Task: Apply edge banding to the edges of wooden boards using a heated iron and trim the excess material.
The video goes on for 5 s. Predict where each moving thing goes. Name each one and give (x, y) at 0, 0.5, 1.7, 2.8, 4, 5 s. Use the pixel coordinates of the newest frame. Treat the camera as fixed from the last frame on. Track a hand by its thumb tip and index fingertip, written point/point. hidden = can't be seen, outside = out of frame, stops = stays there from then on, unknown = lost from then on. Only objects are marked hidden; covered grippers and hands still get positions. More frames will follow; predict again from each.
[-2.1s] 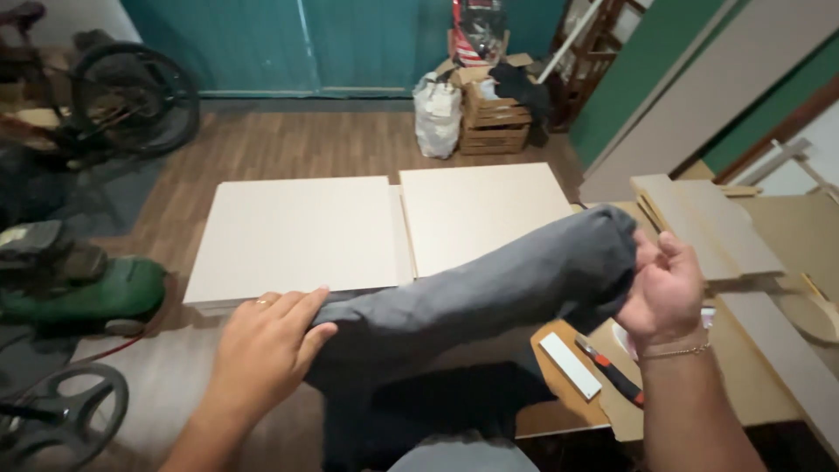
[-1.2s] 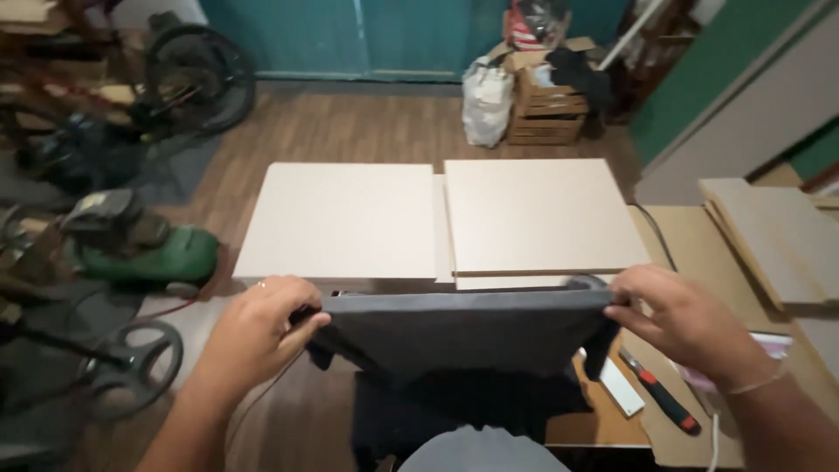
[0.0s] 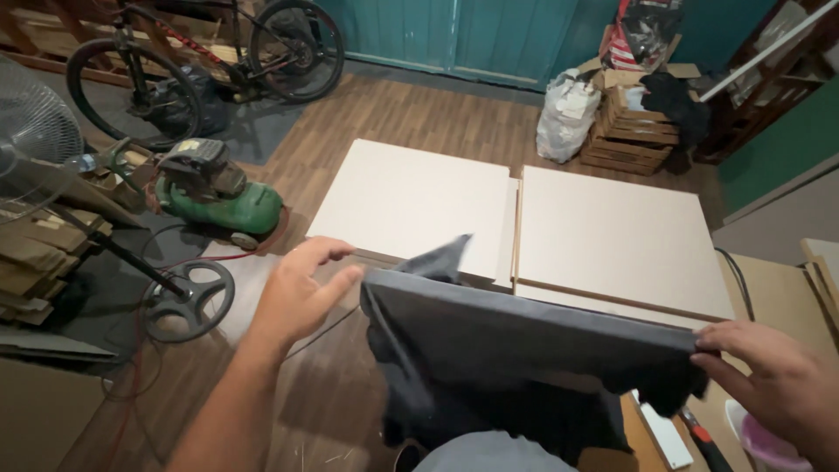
dark grey cloth: (518, 334) (527, 337) (520, 330) (499, 321) (612, 350) (481, 317)
pink and white clothes iron: (767, 443) (767, 443) (767, 443) (767, 443) (809, 431) (782, 381)
wooden board: (557, 382) (559, 377) (551, 370) (611, 382) hidden hidden
left hand: (355, 274)/(354, 257) (369, 293)/(372, 286) (359, 290)/(363, 286) (617, 335)/(618, 329) (636, 338)/(615, 322) (662, 307)/(652, 247)
right hand: (698, 362)/(701, 346) (699, 367)/(697, 355) (687, 360)/(690, 345) (711, 338)/(706, 327) (821, 442)/(830, 449) (733, 336)/(760, 339)

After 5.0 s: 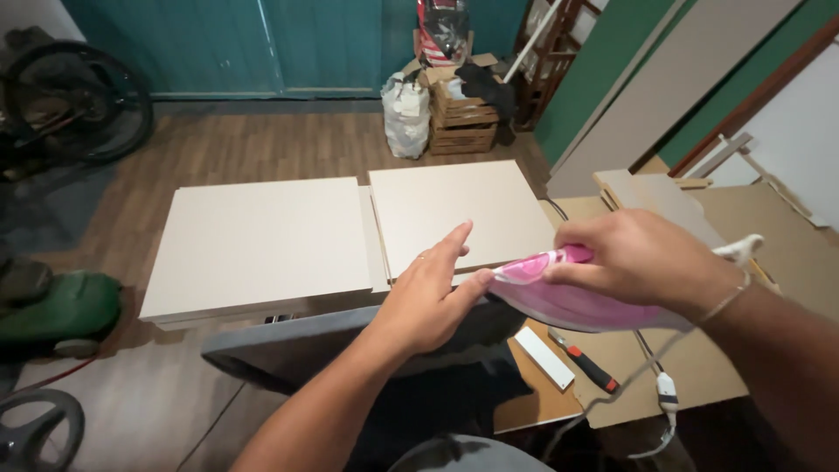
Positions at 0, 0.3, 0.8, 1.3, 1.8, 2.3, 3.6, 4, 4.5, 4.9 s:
dark grey cloth: (343, 341) (342, 344) (386, 337) (371, 336) (372, 335) (359, 347) (362, 345) (364, 342) stops
pink and white clothes iron: (590, 296) (543, 294) (522, 286) (494, 284) (511, 283) (417, 294) (405, 295) (478, 286) (510, 288) (509, 288)
wooden board: hidden hidden (419, 372) (394, 370) (387, 372) (374, 376) stops
left hand: (487, 273)/(470, 223) (473, 274)/(453, 217) (348, 323)/(343, 306) (346, 324)/(333, 310) (349, 328)/(326, 317) (340, 328)/(336, 288) (339, 329)/(333, 303) (339, 330)/(324, 314) (345, 333)/(331, 316) (344, 333)/(332, 313)
right hand: (544, 277)/(563, 271) (510, 280)/(524, 259) (492, 266)/(522, 253) (484, 256)/(536, 255) (508, 243)/(552, 255) (411, 255)/(457, 251) (393, 254)/(443, 250) (469, 248)/(509, 256) (508, 248)/(554, 256) (505, 247)/(556, 252)

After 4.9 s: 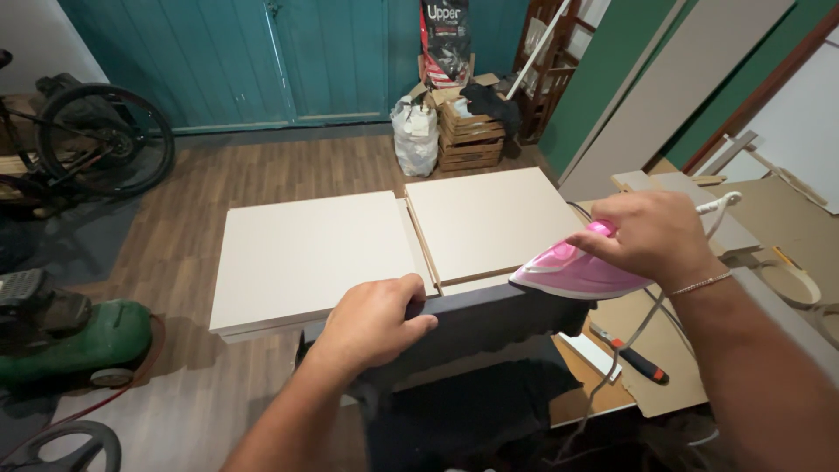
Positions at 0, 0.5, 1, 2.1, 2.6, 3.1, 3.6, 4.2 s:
dark grey cloth: (454, 328) (455, 322) (453, 316) (477, 322) (477, 326) (465, 332) (440, 340) (462, 332)
pink and white clothes iron: (581, 271) (579, 266) (574, 261) (578, 267) (582, 271) (545, 276) (488, 286) (546, 276)
wooden board: (465, 362) (468, 358) (469, 356) (512, 358) (506, 366) (487, 372) (454, 372) (481, 365)
left hand: (430, 322)/(415, 306) (429, 318)/(409, 308) (429, 313)/(413, 298) (431, 324)/(409, 307) (434, 325)/(412, 310) (422, 264)/(420, 252) (418, 264)/(420, 253) (441, 283)/(412, 315)
right hand: (570, 236)/(617, 238) (566, 233)/(604, 233) (560, 229)/(596, 230) (557, 235)/(603, 236) (561, 238)/(606, 242) (522, 237)/(559, 236) (459, 251)/(507, 247) (527, 245)/(568, 250)

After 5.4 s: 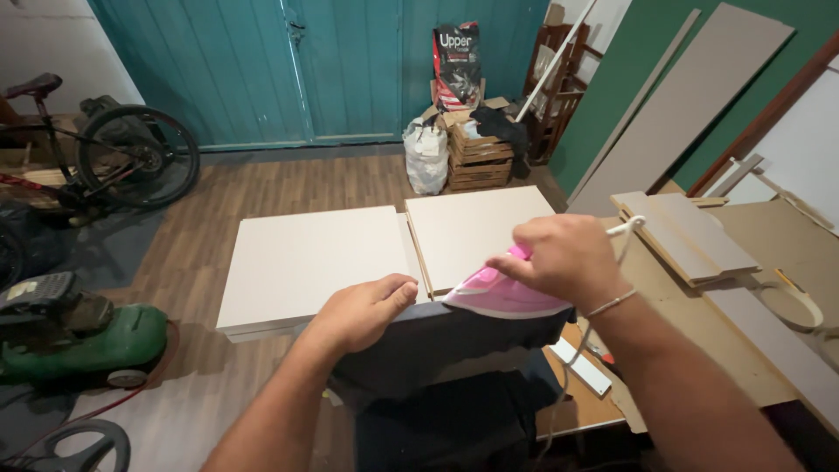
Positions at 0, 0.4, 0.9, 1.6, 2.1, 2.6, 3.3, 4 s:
dark grey cloth: (443, 341) (441, 348) (451, 332) (455, 327) (450, 321) (447, 325) (450, 332) (443, 339)
pink and white clothes iron: (509, 291) (465, 296) (552, 280) (568, 268) (563, 263) (552, 266) (516, 278) (480, 284)
left hand: (413, 279)/(417, 284) (412, 276)/(412, 266) (414, 277)/(409, 267) (416, 271)/(412, 265) (414, 268)/(411, 264) (416, 272)/(410, 267) (418, 273)/(410, 268) (414, 265)/(412, 259)
right hand: (492, 262)/(530, 255) (440, 265)/(480, 256) (535, 249)/(571, 246) (550, 230)/(588, 235) (549, 225)/(583, 230) (537, 230)/(570, 232) (496, 243)/(535, 243) (460, 256)/(497, 248)

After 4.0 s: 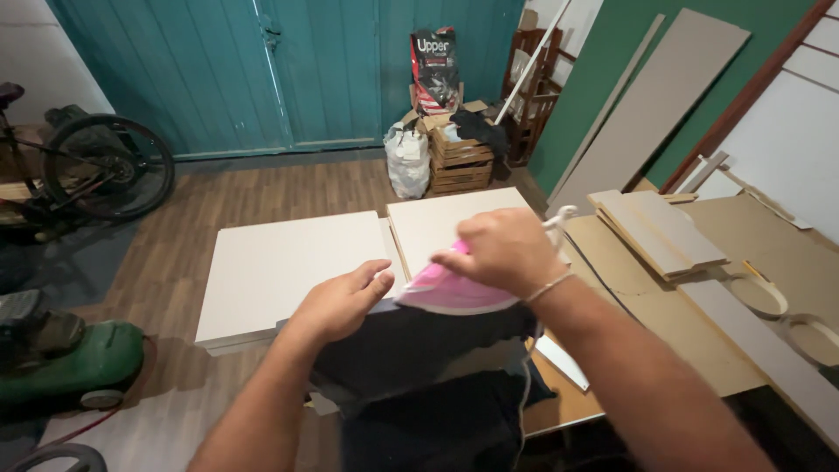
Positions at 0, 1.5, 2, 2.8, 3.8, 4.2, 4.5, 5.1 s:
dark grey cloth: (422, 344) (409, 354) (411, 353) (409, 353) (415, 352) (432, 345) (416, 348) (393, 355)
pink and white clothes iron: (456, 287) (448, 299) (399, 306) (317, 322) (412, 304) (380, 309) (325, 318) (287, 325)
wooden board: (443, 370) (426, 385) (422, 383) (407, 389) (414, 386) (419, 384) (415, 386) (397, 388)
left hand: (390, 270)/(389, 265) (315, 338)/(314, 329) (313, 345)/(299, 320) (340, 347)/(334, 338) (289, 355)/(295, 319) (349, 335)/(318, 337) (348, 334)/(315, 338) (340, 336)/(317, 338)
right hand: (436, 260)/(472, 251) (421, 265)/(463, 258) (369, 271)/(415, 264) (279, 288)/(334, 276) (382, 270)/(433, 268) (349, 277)/(395, 267) (286, 281)/(340, 273) (245, 290)/(302, 275)

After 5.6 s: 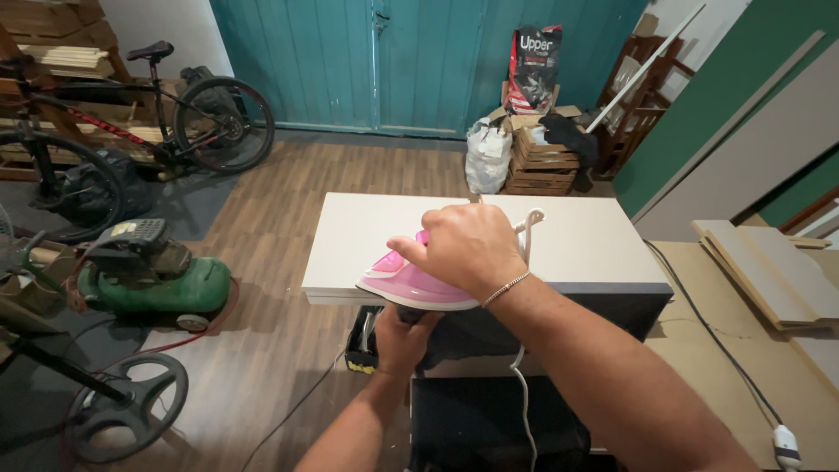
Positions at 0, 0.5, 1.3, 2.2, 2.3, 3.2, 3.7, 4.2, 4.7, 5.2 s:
dark grey cloth: (488, 336) (487, 336) (486, 337) (592, 308) (592, 310) (517, 333) (512, 329) (509, 335) (587, 312) (512, 336)
pink and white clothes iron: (419, 282) (419, 281) (419, 281) (420, 282) (420, 283) (498, 285) (564, 281) (469, 283) (402, 284) (497, 286)
wooden board: (492, 366) (490, 367) (489, 368) (482, 365) (482, 366) (509, 366) (515, 363) (503, 367) (478, 369) (508, 364)
right hand: (391, 243)/(435, 240) (393, 243)/(435, 239) (392, 242)/(434, 238) (391, 240)/(438, 240) (391, 240)/(437, 240) (472, 250)/(516, 253) (540, 243)/(585, 251) (442, 246)/(488, 247) (373, 245)/(419, 244) (473, 252)/(516, 253)

